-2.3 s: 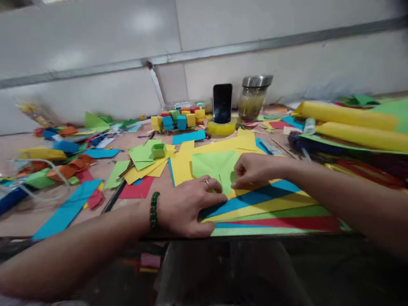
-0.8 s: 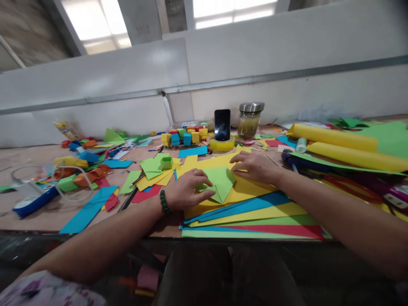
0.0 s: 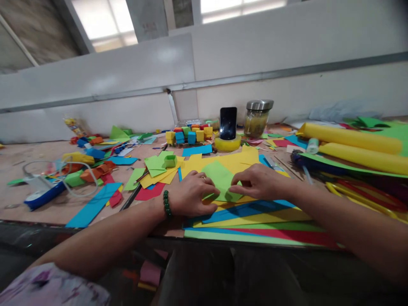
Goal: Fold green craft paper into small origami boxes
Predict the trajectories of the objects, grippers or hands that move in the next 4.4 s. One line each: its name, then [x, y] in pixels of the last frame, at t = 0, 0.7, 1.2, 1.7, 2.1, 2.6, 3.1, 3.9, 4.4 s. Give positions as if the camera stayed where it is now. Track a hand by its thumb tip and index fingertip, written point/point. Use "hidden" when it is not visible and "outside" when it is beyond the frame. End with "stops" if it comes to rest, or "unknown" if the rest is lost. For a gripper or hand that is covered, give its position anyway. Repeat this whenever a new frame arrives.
left hand: [218, 208]/[218, 197] [218, 207]/[221, 199] [213, 199]/[214, 199] [211, 196]/[213, 198] [218, 218]/[216, 212] [216, 221]/[219, 213] [216, 219]/[218, 213] [216, 220]/[222, 212] [215, 220]/[224, 213]
right hand: [233, 189]/[234, 188] [240, 198]/[232, 196] [247, 198]/[230, 190] unknown

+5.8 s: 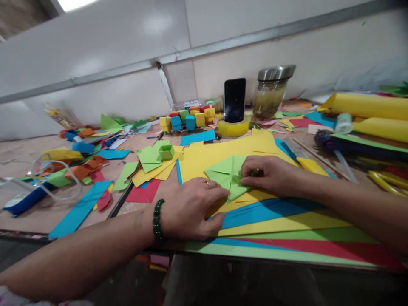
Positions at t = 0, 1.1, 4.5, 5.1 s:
left hand: [222, 214]/[227, 202] [222, 218]/[231, 213] [222, 226]/[231, 217] [228, 230]/[230, 215]
right hand: [239, 181]/[247, 181] [239, 181]/[247, 182] [254, 176]/[252, 167] [255, 197]/[247, 201]

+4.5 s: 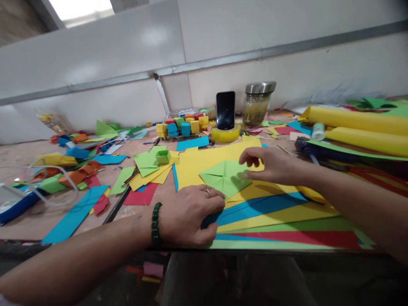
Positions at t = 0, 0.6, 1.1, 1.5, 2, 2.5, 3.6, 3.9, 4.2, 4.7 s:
light green folded origami paper: [225, 178] [224, 176] [223, 176] [226, 177] [225, 177] [232, 176] [234, 177] [230, 174] [228, 172] [228, 172]
left hand: [215, 223]/[223, 215] [220, 226]/[223, 213] [224, 223]/[223, 211] [222, 222]/[225, 210] [221, 220]/[226, 213] [231, 202]/[219, 194] [217, 196]/[215, 201] [220, 197]/[218, 200] [218, 199]/[220, 203] [216, 202]/[218, 207]
right hand: [243, 178]/[242, 169] [244, 196]/[238, 200] [235, 195]/[236, 191] [245, 183]/[248, 176] [236, 190]/[239, 174] [257, 168]/[238, 157] [254, 190]/[247, 193] [262, 182]/[250, 188] [245, 181]/[248, 185] [235, 175]/[245, 177]

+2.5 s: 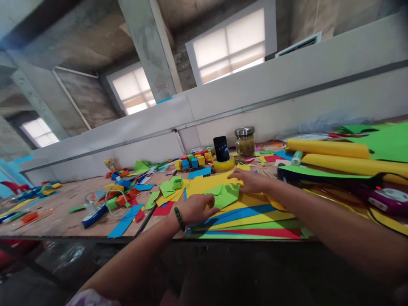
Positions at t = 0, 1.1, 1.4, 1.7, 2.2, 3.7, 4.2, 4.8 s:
left hand: [219, 210]/[213, 207] [211, 208]/[210, 212] [213, 208]/[213, 212] [212, 210]/[214, 214] [210, 212]/[212, 216] [208, 214]/[211, 216] [208, 211]/[212, 215] [206, 210]/[216, 213]
right hand: [242, 189]/[229, 181] [236, 203]/[232, 206] [243, 198]/[236, 203] [229, 197]/[234, 201] [226, 194]/[234, 196] stops

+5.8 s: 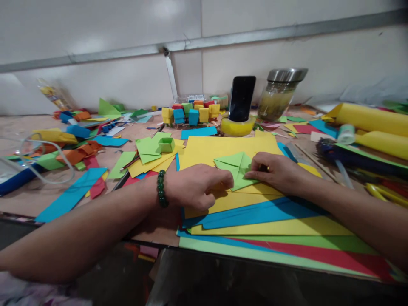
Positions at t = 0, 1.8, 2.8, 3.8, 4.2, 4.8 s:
left hand: [210, 195]/[233, 190] [218, 197]/[236, 193] [225, 198]/[232, 202] [225, 199]/[235, 203] stops
right hand: [243, 174]/[256, 175] [244, 174]/[256, 175] [241, 183]/[243, 162] [265, 178]/[248, 161] [289, 177]/[254, 160] [266, 176]/[256, 157]

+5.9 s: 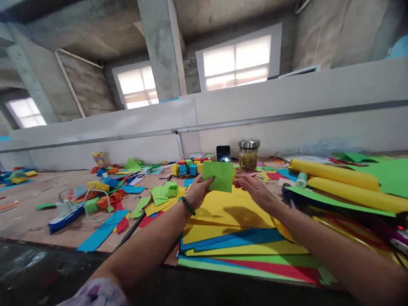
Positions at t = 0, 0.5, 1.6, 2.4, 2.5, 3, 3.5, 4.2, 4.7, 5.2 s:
light green folded origami paper: [218, 176] [228, 194] [213, 177] [217, 182] [218, 182] [217, 181] [211, 179] [222, 201] [222, 196] [223, 196]
left hand: [217, 178]/[216, 175] [225, 185]/[229, 182] [216, 177]/[216, 174] [211, 172]/[214, 177] [210, 171]/[213, 177] [217, 183]/[217, 181] [214, 181]/[215, 177] [215, 222]/[223, 204] [219, 196]/[211, 199] [216, 192]/[214, 198]
right hand: [239, 178]/[234, 182] [234, 187]/[247, 197] [216, 186]/[221, 185] [222, 188]/[224, 188] [224, 189]/[226, 188] [223, 188]/[224, 185] [227, 176]/[228, 158] [232, 210]/[224, 206] [228, 198]/[235, 201] [227, 197]/[234, 199]

